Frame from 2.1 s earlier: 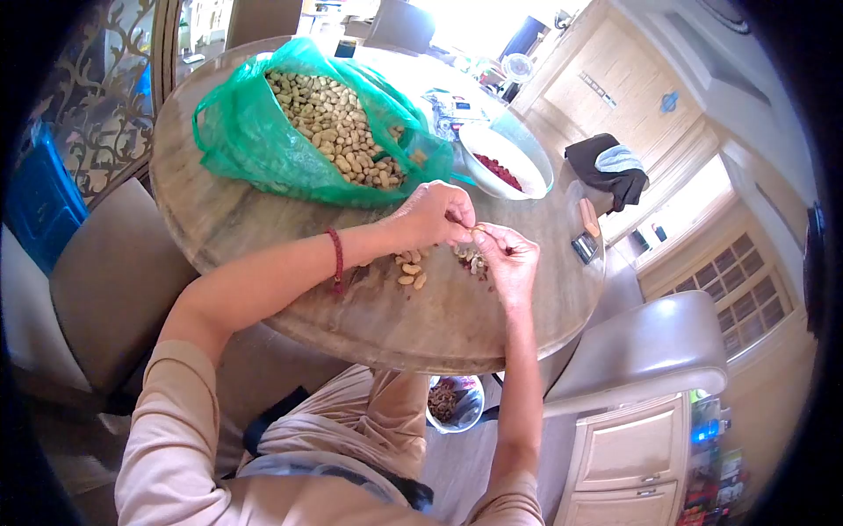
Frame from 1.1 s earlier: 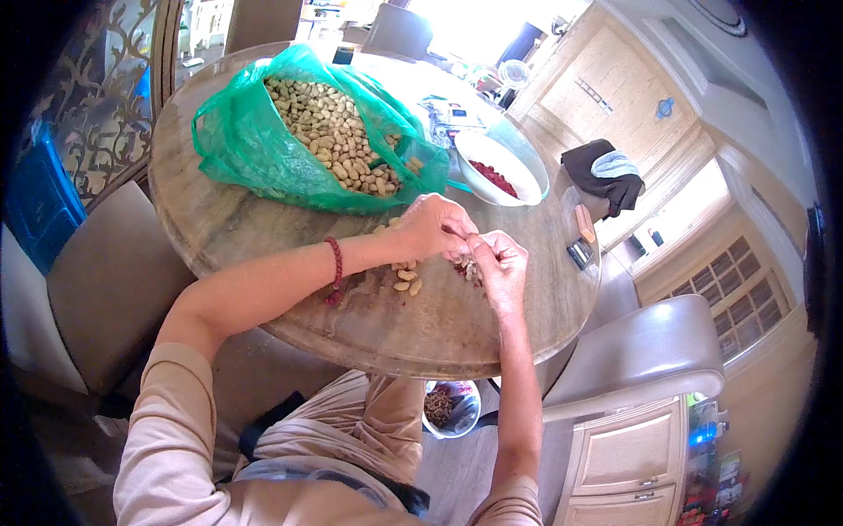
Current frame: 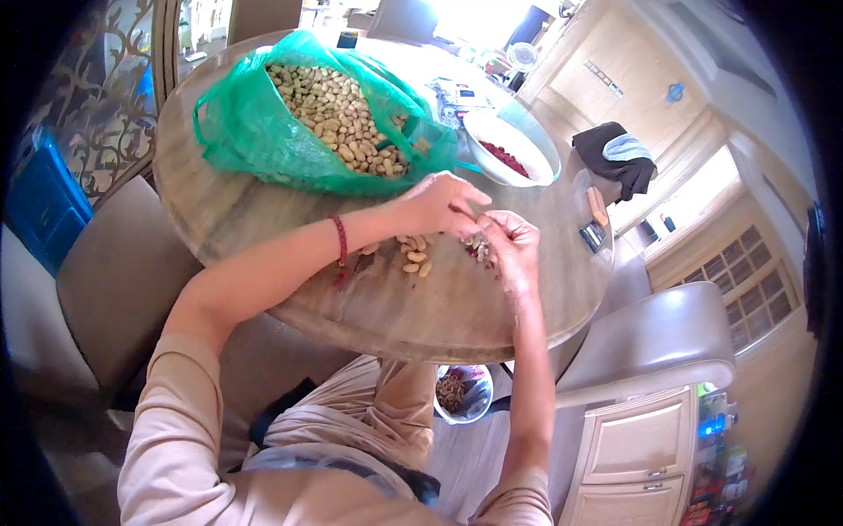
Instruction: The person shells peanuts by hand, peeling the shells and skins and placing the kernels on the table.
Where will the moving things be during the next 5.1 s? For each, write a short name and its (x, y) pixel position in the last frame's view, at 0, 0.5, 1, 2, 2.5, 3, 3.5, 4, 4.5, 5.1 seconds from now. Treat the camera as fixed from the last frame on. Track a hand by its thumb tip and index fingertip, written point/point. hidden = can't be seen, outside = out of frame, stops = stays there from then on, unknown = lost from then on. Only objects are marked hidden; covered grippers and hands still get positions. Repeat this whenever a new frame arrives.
peanut in shell: hidden hidden (464, 207) (486, 221) (479, 227) (481, 219) (484, 214) (484, 215) (476, 235) hidden
left hand: (475, 224)/(485, 212) (422, 210)/(433, 212) (460, 211)/(463, 205) (479, 230)/(484, 220) (474, 237)/(481, 229) (480, 227)/(481, 221) (480, 217)/(482, 214) (479, 211)/(483, 205) (471, 230)/(474, 227) (437, 227)/(442, 220)
right hand: (482, 218)/(478, 220) (491, 240)/(494, 239) (494, 221)/(500, 220) (491, 224)/(492, 227) (482, 228)/(481, 239) (489, 215)/(481, 232) (496, 214)/(481, 216) (496, 214)/(481, 207) (488, 229)/(491, 225) (489, 228)/(489, 230)

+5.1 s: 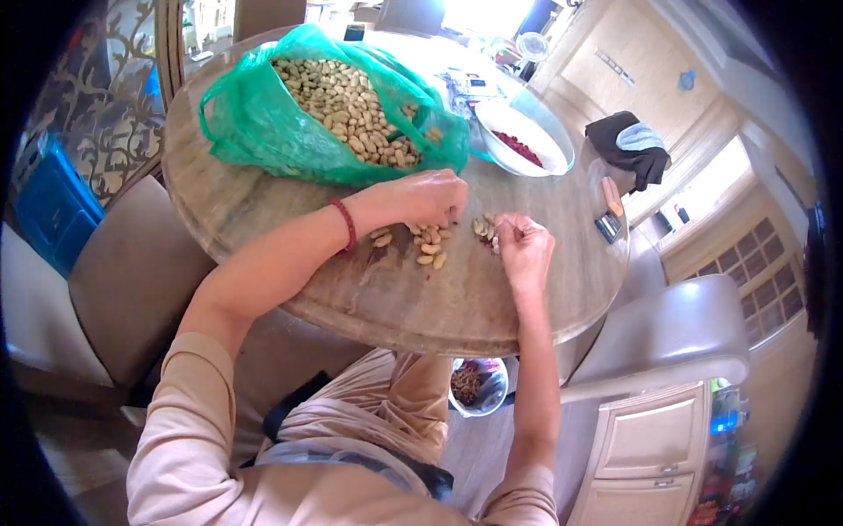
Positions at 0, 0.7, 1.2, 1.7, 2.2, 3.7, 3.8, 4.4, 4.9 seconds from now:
left hand: (450, 218)/(456, 211) (497, 207)/(498, 207) (495, 233)/(511, 219) (495, 222)/(499, 214) (497, 219)/(499, 213) (495, 202)/(498, 192) (493, 201)/(497, 191) (496, 208)/(507, 200) (496, 202)/(505, 193)
right hand: (503, 218)/(503, 221) (504, 211)/(504, 205) (504, 221)/(509, 233) (506, 213)/(500, 224) (506, 206)/(496, 221) (507, 210)/(486, 222) (506, 210)/(487, 224) (506, 210)/(493, 219) (506, 222)/(495, 218)

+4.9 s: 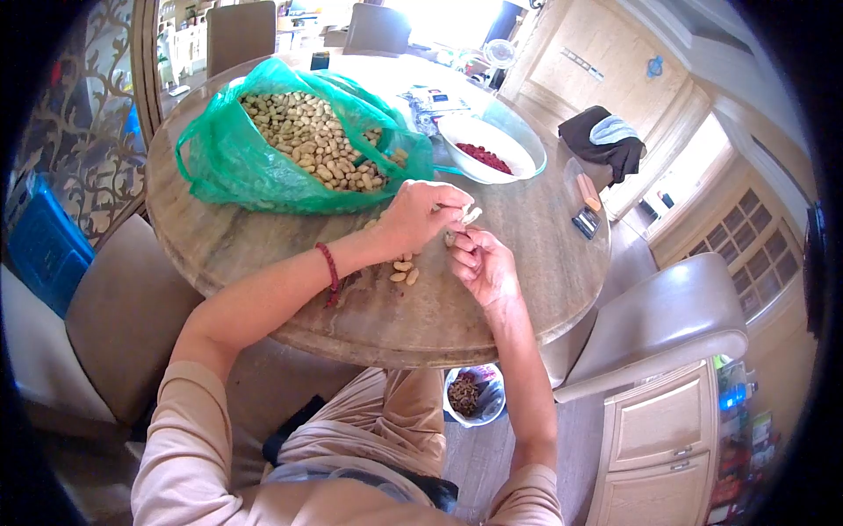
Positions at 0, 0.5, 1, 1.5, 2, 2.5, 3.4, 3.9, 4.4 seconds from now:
peanut in shell: hidden hidden (439, 238) (467, 223) stops
left hand: (460, 213)/(469, 203) (448, 221)/(454, 209) (440, 208)/(443, 199) (462, 223)/(464, 221) (464, 230)/(465, 225) (458, 249)/(469, 235) (461, 228)/(470, 220) (467, 232)/(472, 225) (460, 232)/(467, 226)
right hand: (472, 231)/(462, 229) (447, 240)/(444, 238) (446, 245)/(446, 236) (469, 224)/(471, 220) (470, 225)/(472, 222) (467, 229)/(471, 242) (484, 222)/(475, 226) (481, 222)/(472, 230) (478, 226)/(467, 233)

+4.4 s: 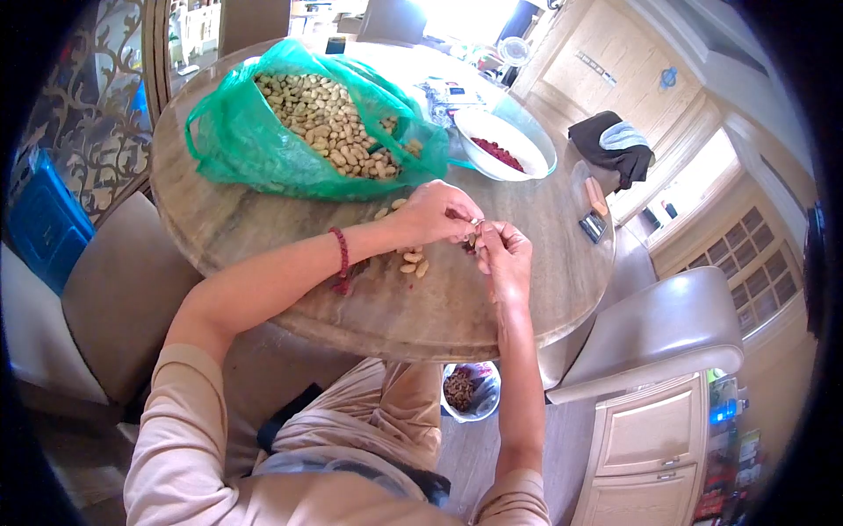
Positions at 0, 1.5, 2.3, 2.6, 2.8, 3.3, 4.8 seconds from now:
peanut in shell: hidden (485, 222) (481, 224) (483, 224) (486, 218) (482, 219) (469, 215)
right hand: (491, 222)/(479, 228) (489, 224)/(490, 217) (469, 231)/(480, 206) (474, 231)/(482, 213) (495, 218)/(493, 210) (485, 222)/(480, 220) (487, 247)/(486, 242)

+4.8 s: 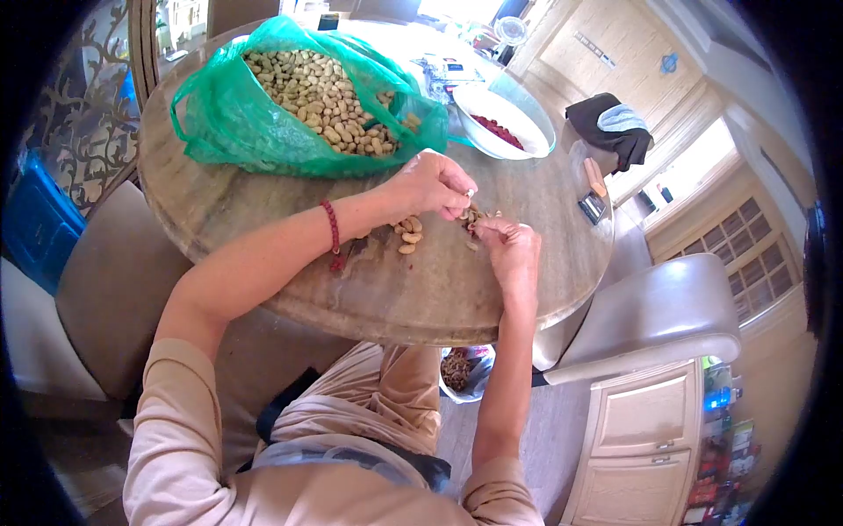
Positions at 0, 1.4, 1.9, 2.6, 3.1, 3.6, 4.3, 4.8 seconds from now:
peanut in shell: (470, 193) (478, 207) (478, 204) (461, 210) hidden hidden hidden hidden
left hand: (470, 200)/(473, 193) (472, 213)/(479, 204) (466, 209)/(476, 201) (457, 211)/(462, 202) (454, 197)/(460, 188) (443, 169)/(449, 162) (432, 160)/(443, 156) (450, 173)/(453, 166)
right hand: (488, 226)/(487, 221) (483, 213)/(474, 218) (492, 208)/(482, 218) (451, 263)/(455, 264) (573, 186)/(567, 201) (548, 127)/(533, 127) (421, 221)/(423, 213) (436, 225)/(437, 212)

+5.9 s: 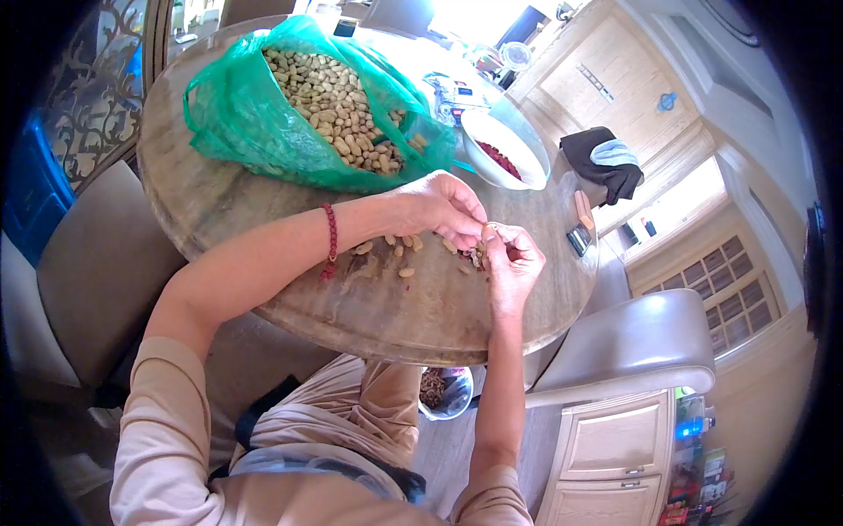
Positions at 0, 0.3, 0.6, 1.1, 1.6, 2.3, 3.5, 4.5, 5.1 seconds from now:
peanut in shell: (490, 230) (483, 234) (483, 230) (485, 224) (481, 228) (480, 235) (480, 228) (468, 223) hidden
left hand: (480, 230)/(482, 225) (472, 246)/(487, 232) (475, 238)/(486, 225) (481, 231)/(483, 219) (478, 226)/(476, 224) (476, 234)/(484, 228) (477, 230)/(483, 223) (463, 226)/(467, 215) (458, 214)/(470, 202)
right hand: (485, 231)/(489, 230) (482, 232)/(486, 244) (486, 229)/(478, 228) (492, 227)/(481, 223) (489, 224)/(476, 228) (485, 228)/(472, 224) (484, 232)/(474, 227) (490, 234)/(482, 226) (505, 235)/(501, 232)

